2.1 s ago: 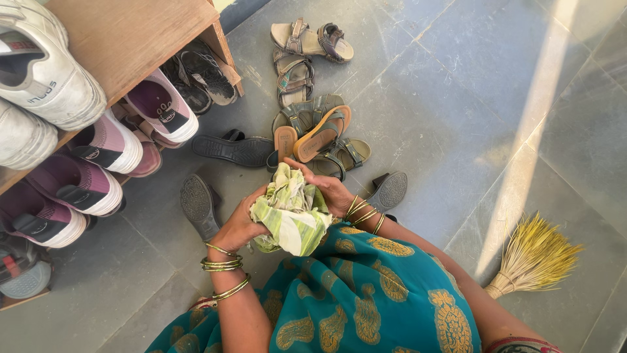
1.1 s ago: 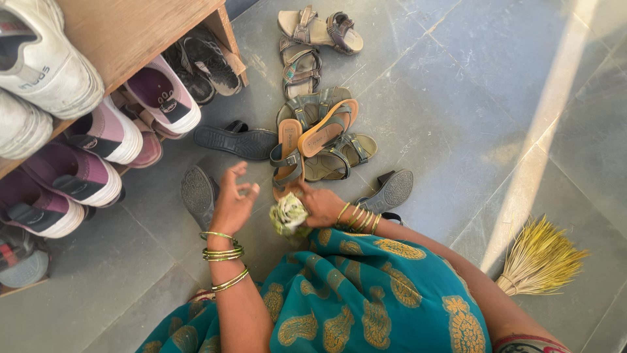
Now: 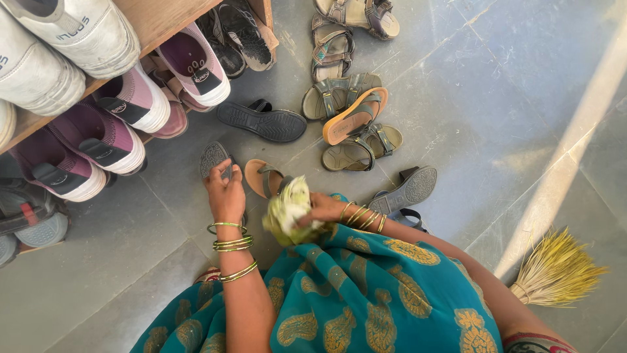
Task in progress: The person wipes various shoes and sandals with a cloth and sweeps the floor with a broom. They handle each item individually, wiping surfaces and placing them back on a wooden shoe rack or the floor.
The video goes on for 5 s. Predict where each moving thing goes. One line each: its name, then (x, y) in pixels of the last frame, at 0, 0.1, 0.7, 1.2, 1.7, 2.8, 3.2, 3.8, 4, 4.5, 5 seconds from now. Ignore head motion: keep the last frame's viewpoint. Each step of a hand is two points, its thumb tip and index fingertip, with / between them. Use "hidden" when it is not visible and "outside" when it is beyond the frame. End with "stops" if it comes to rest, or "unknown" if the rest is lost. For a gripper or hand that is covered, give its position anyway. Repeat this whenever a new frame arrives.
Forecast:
green and white cloth: (290, 211) (295, 237) (328, 211) (362, 113) (305, 183) (386, 222) (303, 194) (456, 242) (418, 223) (445, 213) outside
tan sandal with grey straps: (269, 180) (282, 185) (274, 182) (268, 175) (269, 176) (288, 175) stops
tan sandal with grey straps: (355, 116) (355, 116) (355, 116) (358, 109) (322, 164) (330, 184) stops
black slide sandal with buckle: (406, 191) (406, 191) (406, 191) (406, 191) (406, 191) (406, 191) (406, 191) (406, 191) (408, 190) (421, 166) (283, 181)
left hand: (235, 165)/(229, 160) (237, 164)/(231, 159) (291, 196)/(272, 187) (265, 187)/(258, 180) (263, 194)/(251, 175) (306, 186)/(303, 165) (273, 180)/(246, 163) (310, 190)/(310, 174) (284, 179)/(291, 169) (290, 174)/(293, 165) (279, 182)/(294, 153)
right hand: (300, 229)/(295, 211) (312, 252)/(302, 241) (331, 227)/(329, 193) (355, 113)/(347, 116) (319, 202)/(319, 164) (337, 186)/(331, 165) (350, 193)/(363, 160) (345, 207)/(356, 175) (366, 197)/(405, 207) (385, 181)/(405, 182) (362, 231)/(351, 182)

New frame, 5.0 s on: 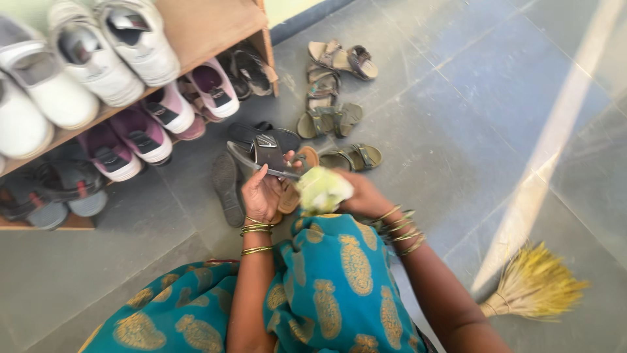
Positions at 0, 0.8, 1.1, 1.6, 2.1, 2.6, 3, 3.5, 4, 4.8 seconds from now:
green and white cloth: (322, 190) (264, 196) (252, 215) (354, 224) (376, 234) (406, 227) (406, 227) (392, 247) (382, 235) (366, 214)
tan sandal with grey straps: (287, 199) (287, 199) (287, 199) (287, 199) (287, 199) (287, 199) (287, 199) (287, 199) (287, 199) (218, 188)
black slide sandal with buckle: (265, 158) (226, 172) (243, 159) (233, 198) (251, 190) (292, 184) (315, 189) (316, 208) (305, 218) (316, 227)
blue sandal with black straps: (391, 232) (391, 232) (385, 231) (377, 229) (358, 199) (362, 196) (399, 190) stops
left hand: (264, 164)/(279, 148) (196, 169)/(246, 150) (218, 166)/(258, 152) (240, 195)/(247, 189) (254, 194)/(252, 193) (288, 194)/(289, 192) (306, 202)/(303, 189) (302, 219)/(293, 202) (233, 220)/(231, 215) (279, 208)/(280, 207)
right hand: (331, 207)/(322, 168) (332, 163)/(320, 135) (335, 195)/(325, 180) (361, 230)/(376, 224) (380, 237)/(375, 226) (362, 208)/(377, 196) (401, 199)/(409, 183) (387, 264)/(400, 247) (331, 210)/(333, 195) (336, 212)/(332, 197)

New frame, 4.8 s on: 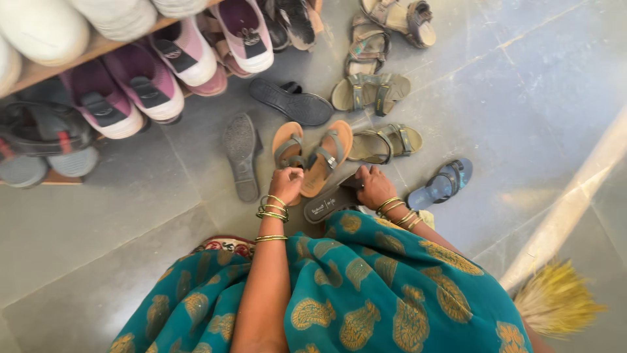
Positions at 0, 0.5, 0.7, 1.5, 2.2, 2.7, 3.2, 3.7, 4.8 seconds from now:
tan sandal with grey straps: (288, 155) (285, 147) (283, 149) (296, 138) (279, 155) (275, 167) (282, 135) outside (20, 242)
tan sandal with grey straps: (327, 158) (327, 143) (326, 141) (337, 131) (309, 136) (305, 144) (313, 125) outside outside
black slide sandal with buckle: (338, 199) (388, 183) (393, 175) stops
left hand: (300, 171)/(300, 170) (316, 167)/(313, 160) (317, 166)/(304, 146) (320, 152)/(309, 140) (334, 157)/(304, 141) (296, 159)/(285, 159) (306, 153)/(300, 148) (230, 126)/(234, 117) (4, 193)/outside
right hand: (362, 188)/(362, 171) (397, 165)/(397, 151) (360, 161)/(359, 153) (313, 167)/(320, 148) (306, 174)/(308, 165) (310, 179)/(307, 163) (311, 157)/(315, 156) outside/(359, 11) (48, 168)/(70, 149)

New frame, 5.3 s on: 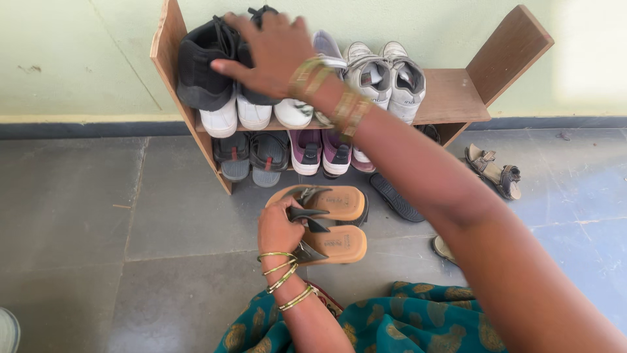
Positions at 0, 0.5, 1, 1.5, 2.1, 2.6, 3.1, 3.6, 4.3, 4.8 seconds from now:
tan sandal with grey straps: (318, 245) (334, 249) (332, 253) (342, 253) (357, 255) (358, 254) (354, 253) (349, 251) (351, 253) (354, 253)
tan sandal with grey straps: (321, 203) (335, 212) (335, 217) (345, 216) (362, 220) (360, 219) (359, 218) (353, 216) (355, 218) (360, 219)
black sneaker: (204, 67) (208, 64) (235, 45) (240, 69) stops
black sneaker: (261, 57) (264, 52) (290, 36) (311, 56) (311, 56) (311, 56) (311, 56) (311, 56) (311, 56) (310, 69)
worn white sneaker: (367, 78) (367, 78) (367, 78) (367, 78) (422, 88) (436, 90) (452, 91) stops
worn white sneaker: (405, 82) (405, 82) (405, 82) (405, 82) (463, 79) (479, 80) (488, 92) stops
white strap school shoe: (292, 101) (292, 101) (292, 101) (292, 101) (292, 101) (292, 101) (292, 101) (296, 103) (370, 85) (379, 83)
white strap school shoe: (329, 64) (329, 64) (329, 64) (329, 64) (329, 64) (329, 64) (329, 64) (330, 84) (406, 89) (414, 86)
left hand: (302, 220)/(301, 212) (317, 225)/(313, 215) (320, 230)/(316, 220) (328, 228)/(325, 218) (343, 232)/(343, 222) (343, 229)/(342, 219) (344, 228)/(341, 220) (339, 227)/(337, 219) (341, 228)/(339, 219) (345, 229)/(343, 220)
right hand: (215, 71)/(234, 26) (203, 56)/(230, 48) (233, 30)/(257, 28) (342, 83)/(371, 56) (427, 110)/(446, 100) (431, 120)/(458, 96) (299, 85)/(296, 45) (303, 91)/(308, 58) (386, 88)/(393, 70) (294, 126)/(270, 82)

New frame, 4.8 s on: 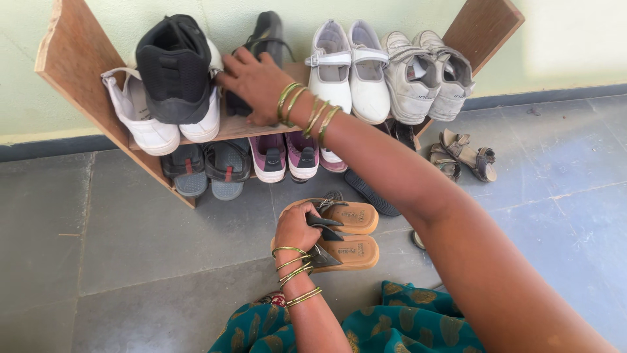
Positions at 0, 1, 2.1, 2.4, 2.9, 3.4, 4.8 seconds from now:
tan sandal with grey straps: (331, 253) (323, 253) (324, 253) (324, 253) (327, 259) (366, 267) (417, 173)
tan sandal with grey straps: (334, 217) (326, 216) (326, 216) (326, 216) (328, 225) (367, 230) (430, 156)
black sneaker: (175, 69) (185, 72) (244, 72) (247, 74) (251, 97) stops
black sneaker: (257, 61) (295, 68) stops
left hand: (319, 229)/(316, 220) (312, 229)/(310, 220) (312, 230)/(309, 221) (312, 230)/(308, 221) (313, 235)/(313, 226) (360, 246)/(364, 239) (363, 204)/(356, 196)
right hand: (254, 125)/(221, 78) (178, 99)/(183, 28) (236, 105)/(243, 68) (239, 88)/(253, 79) (253, 112)/(256, 67) (392, 259)/(399, 250) (435, 167)/(439, 173)

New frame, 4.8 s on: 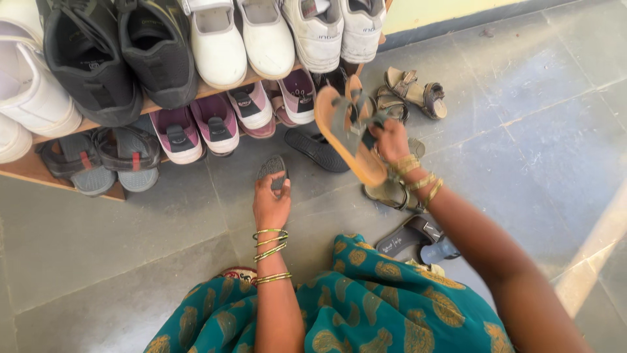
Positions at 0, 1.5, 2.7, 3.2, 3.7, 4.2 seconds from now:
tan sandal with grey straps: (348, 137) (331, 92) stops
tan sandal with grey straps: (362, 116) (348, 84) (348, 91) stops
black slide sandal with buckle: (274, 174) hidden (287, 186) (275, 185) (288, 186) (288, 186)
blue sandal with black straps: (441, 250) (441, 250) (441, 250) (441, 250) (441, 250) (488, 208)
blue sandal with black straps: (315, 149) (315, 149) (319, 162) (323, 168) (331, 163) (331, 164)
left hand: (288, 183)/(282, 174) (314, 116)/(304, 89) (308, 216)/(294, 202) (311, 227)/(300, 212) (349, 211)/(344, 195) (344, 185)/(322, 175)
right hand: (370, 127)/(376, 134) (355, 71)/(360, 69) (325, 174)/(334, 169) (358, 166)/(356, 165) (447, 245)/(468, 243) (471, 218)/(476, 211)

